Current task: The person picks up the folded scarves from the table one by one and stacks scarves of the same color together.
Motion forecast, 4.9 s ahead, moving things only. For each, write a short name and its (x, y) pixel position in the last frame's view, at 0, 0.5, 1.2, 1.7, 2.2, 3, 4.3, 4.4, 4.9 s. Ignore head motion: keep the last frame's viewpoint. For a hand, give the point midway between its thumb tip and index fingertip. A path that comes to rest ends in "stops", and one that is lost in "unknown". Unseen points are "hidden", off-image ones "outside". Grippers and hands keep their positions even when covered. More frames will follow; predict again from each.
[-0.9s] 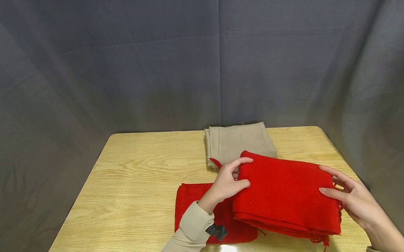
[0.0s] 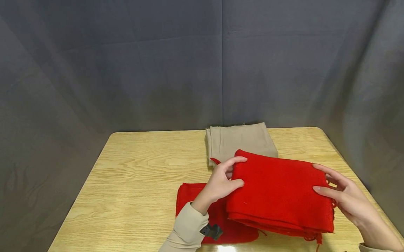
folded red fringed scarf: (281, 193) (277, 191) (269, 191) (264, 192) (258, 191) (247, 189) (227, 190) (227, 190) (221, 192)
left hand: (243, 167) (240, 166) (232, 166) (228, 167) (223, 167) (214, 167) (197, 170) (196, 170) (192, 174)
right hand: (308, 173) (304, 171) (296, 171) (291, 170) (285, 170) (274, 166) (254, 167) (253, 167) (247, 169)

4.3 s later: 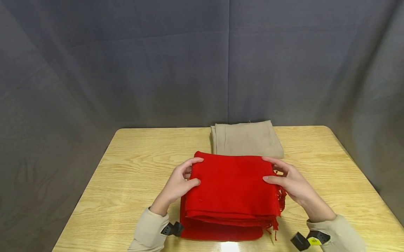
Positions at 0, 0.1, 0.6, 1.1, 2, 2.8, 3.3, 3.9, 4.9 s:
folded red fringed scarf: (232, 188) (231, 188) (226, 190) (223, 195) (220, 201) stops
left hand: (202, 167) (201, 167) (197, 171) (195, 176) (194, 184) (192, 186) (189, 183) (189, 184) (197, 187)
right hand: (259, 166) (258, 166) (252, 168) (248, 172) (244, 179) (243, 180) (247, 179) (248, 181) (242, 188)

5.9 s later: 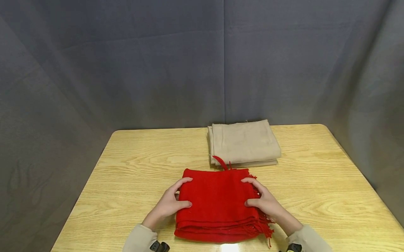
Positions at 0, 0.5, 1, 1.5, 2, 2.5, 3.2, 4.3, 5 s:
folded red fringed scarf: (217, 198) (214, 197) (211, 195) (207, 193) (202, 190) (197, 187) (190, 181) (180, 172) (176, 165)
folded red fringed scarf: (217, 237) (214, 237) (210, 235) (205, 233) (200, 231) (195, 228) (188, 221) (178, 209) (174, 200)
left hand: (194, 187) (191, 185) (188, 183) (183, 181) (178, 179) (174, 177) (167, 172) (158, 163) (154, 156)
right hand: (241, 189) (239, 188) (237, 185) (233, 183) (228, 181) (224, 178) (217, 172) (207, 161) (202, 155)

